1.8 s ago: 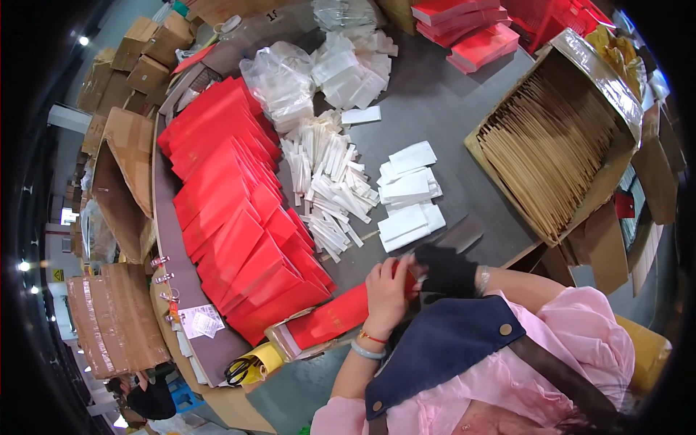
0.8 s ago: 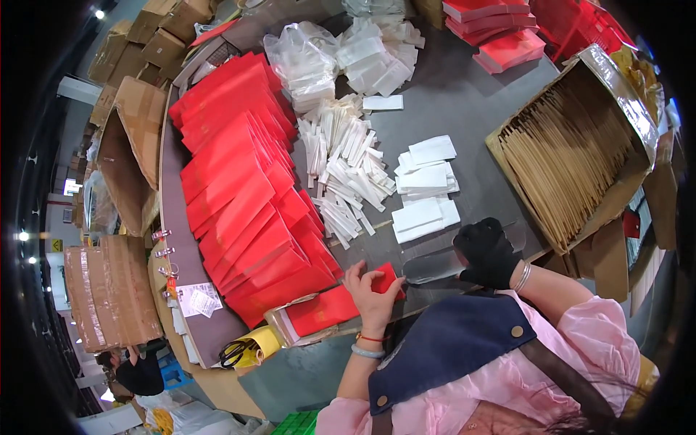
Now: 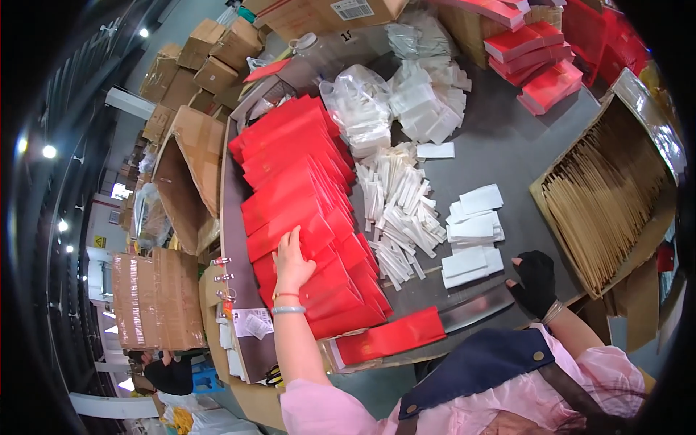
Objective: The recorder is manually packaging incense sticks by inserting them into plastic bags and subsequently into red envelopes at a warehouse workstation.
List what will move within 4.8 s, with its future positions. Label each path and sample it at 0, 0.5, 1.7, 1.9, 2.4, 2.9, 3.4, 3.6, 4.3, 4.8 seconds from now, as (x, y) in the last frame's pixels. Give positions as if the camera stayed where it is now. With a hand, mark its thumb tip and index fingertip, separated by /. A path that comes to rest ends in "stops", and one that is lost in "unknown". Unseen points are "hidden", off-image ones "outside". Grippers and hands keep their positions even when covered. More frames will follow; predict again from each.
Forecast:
red paper envelope: (296, 237) (318, 292) (359, 338) (373, 351) (402, 363) (387, 364) (398, 363) (401, 355) (401, 356) (389, 372)
left hand: (310, 262)/(296, 226) (307, 319)/(281, 277) (363, 352)/(360, 310) (382, 357)/(377, 318) (422, 350)/(414, 322) (414, 353)/(397, 325) (417, 350)/(407, 322) (419, 349)/(406, 318) (412, 351)/(401, 319) (418, 357)/(402, 333)
right hand: (515, 284)/(519, 260) (516, 281)/(520, 260) (415, 337)/(391, 347) (399, 345)/(375, 357) (413, 336)/(395, 343) (411, 346)/(389, 352) (415, 350)/(398, 360) (421, 347)/(408, 352) (425, 352)/(418, 343) (420, 373)/(416, 364)

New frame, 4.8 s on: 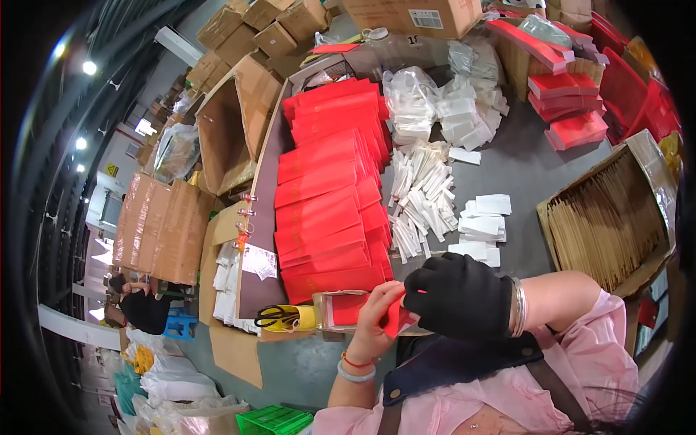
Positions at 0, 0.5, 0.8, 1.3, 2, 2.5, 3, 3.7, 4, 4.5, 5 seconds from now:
red paper envelope: (389, 315) (388, 308) (379, 300) (372, 294) (397, 280) (394, 272) (394, 265) (420, 274) hidden hidden hidden
pair of wooden sticks: hidden hidden hidden hidden hidden (571, 230) (515, 238) (532, 251) hidden hidden hidden
left hand: (413, 316)/(406, 287) (396, 312)/(399, 282) (384, 312)/(393, 275) (378, 307)/(395, 271) (382, 278)/(399, 251) (388, 276)/(405, 250) (387, 271)/(402, 240) (401, 276)/(412, 248) (438, 288)/(442, 242) (311, 242)/(311, 223) (380, 242)/(384, 228)
right hand: (419, 318)/(417, 308) (428, 313)/(428, 303) (418, 302)/(422, 295) (419, 297)/(419, 296) (440, 274)/(442, 257) (602, 206)/(599, 195) (523, 278)/(511, 270) (470, 289)/(472, 263) (417, 328)/(410, 272) (607, 270)/(620, 256) (547, 259)/(564, 238)

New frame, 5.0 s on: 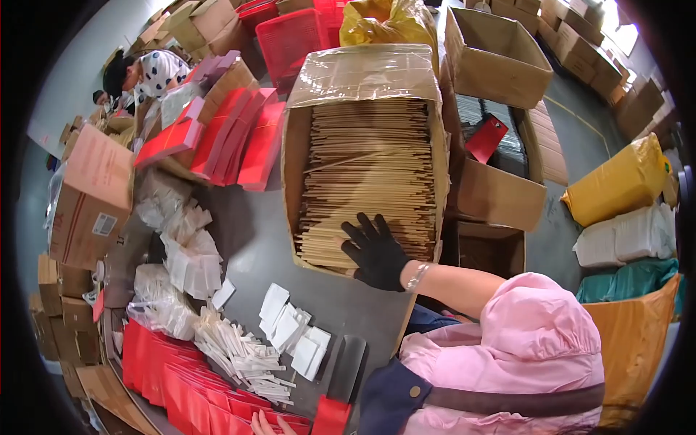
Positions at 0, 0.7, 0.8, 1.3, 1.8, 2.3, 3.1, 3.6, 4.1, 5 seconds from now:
left hand: (265, 413)/(251, 408) (289, 403)/(276, 399) (293, 403)/(282, 399) (313, 403)/(302, 399) (314, 402)/(304, 400) (305, 397)/(294, 391) (295, 402)/(292, 399) (307, 404)/(305, 400) stops
right hand: (354, 273)/(344, 241) (353, 215)/(342, 185) (351, 208)/(340, 178) (376, 152)/(373, 139) (339, 193)/(349, 167) (336, 251)/(342, 211) (339, 289)/(334, 266) (385, 164)/(383, 166) stops

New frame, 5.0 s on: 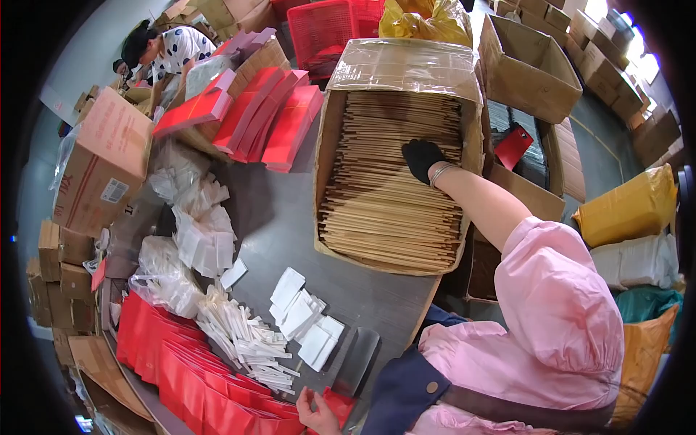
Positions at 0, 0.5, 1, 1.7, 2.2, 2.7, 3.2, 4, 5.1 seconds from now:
pair of wooden sticks: hidden hidden hidden hidden hidden (458, 245) hidden hidden (349, 312)
white folded packet: hidden hidden hidden hidden hidden hidden hidden (326, 332) (353, 353)
left hand: (314, 393)/(305, 388) (315, 391)/(311, 387) (315, 394)/(305, 388) (319, 393)/(309, 387) (319, 393)/(310, 386) (320, 389)/(310, 381) (303, 399)/(293, 394) (285, 374)/(285, 378) (346, 370)/(336, 362)
right hand: (413, 158)/(412, 158) (416, 156)/(415, 159) (416, 158)/(415, 158) (423, 190)/(426, 186) (421, 189)/(426, 184) (480, 258)/(475, 257) (470, 246)/(462, 234) (436, 177)/(433, 163) (384, 302)/(376, 299)

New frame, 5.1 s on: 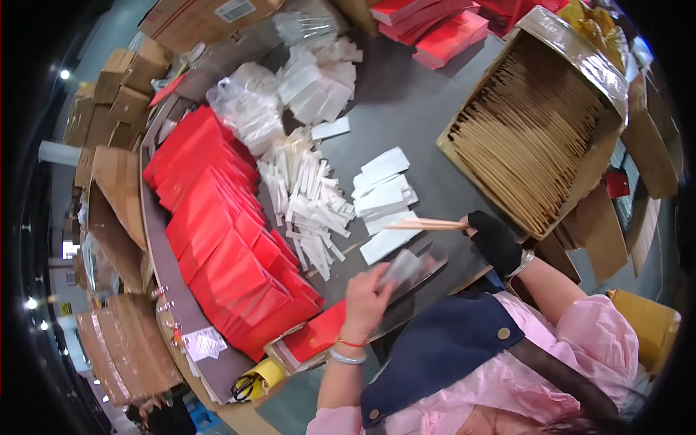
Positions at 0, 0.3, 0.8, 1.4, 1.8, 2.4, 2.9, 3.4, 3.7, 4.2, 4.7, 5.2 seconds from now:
red paper envelope: (324, 328) (326, 330) (335, 328) (237, 293) (247, 317) stops
red paper envelope: hidden hidden hidden (333, 326) (318, 334) (317, 329) (317, 329) (317, 329) (317, 329) (317, 329) (318, 331) (327, 330)
flat metal guide plate: (422, 272) (422, 272) (422, 272) (400, 266) (402, 278) (409, 274) stops
pair of wooden sticks: (426, 225) (412, 274) hidden hidden hidden hidden hidden hidden hidden hidden hidden hidden
pair of wooden sticks: hidden hidden hidden hidden hidden hidden hidden (477, 165) (423, 228) (421, 241) (416, 266) (415, 270)
white folded packet: (389, 239) (389, 239) (389, 239) (389, 239) (389, 239) (389, 239) (382, 244) (412, 275) (408, 271) (398, 273) (402, 276) (399, 284)
left hand: (390, 281)/(385, 268) (385, 307)/(367, 285) (394, 301)/(380, 274) (287, 297)/(272, 286) (378, 300)/(334, 290) (329, 264)/(323, 266) (373, 260)/(363, 255) (397, 293)/(392, 287) (395, 290)/(387, 284) (387, 292)/(381, 287) (388, 302)/(380, 289) (397, 307)/(378, 279)
right hand: (464, 233)/(458, 226) (454, 255)/(442, 249) (401, 290)/(398, 279) (430, 276)/(423, 239) (432, 287)/(422, 255) (508, 178)/(512, 159) (546, 154)/(549, 147) (527, 185)/(525, 177) (479, 228)/(468, 221) (475, 234)/(460, 226) (464, 248)/(451, 242) (438, 256)/(437, 249)

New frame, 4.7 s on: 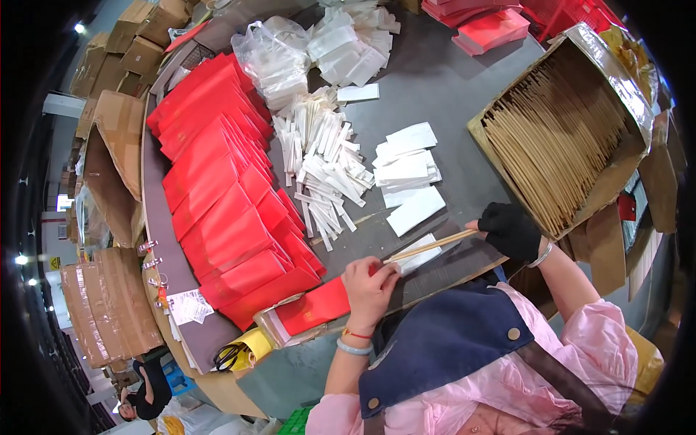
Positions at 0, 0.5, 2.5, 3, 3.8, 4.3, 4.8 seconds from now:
red paper envelope: (326, 302) (333, 303) (220, 235) stops
stack of flat red envelopes: (493, 29) (493, 29) (500, 49) (502, 28) (404, 219) (408, 243) (338, 284)
left hand: (396, 280)/(390, 265) (404, 287)/(390, 254) (379, 264)/(365, 253) (370, 274)/(357, 264) (374, 206)/(378, 190) (360, 223)/(378, 209) (292, 291)/(302, 269)
right hand: (483, 236)/(471, 227) (453, 239)/(453, 232) (493, 50)/(483, 51) (509, 16)/(502, 12) (470, 229)/(462, 201) (451, 262)/(448, 248) (519, 280)/(516, 270)

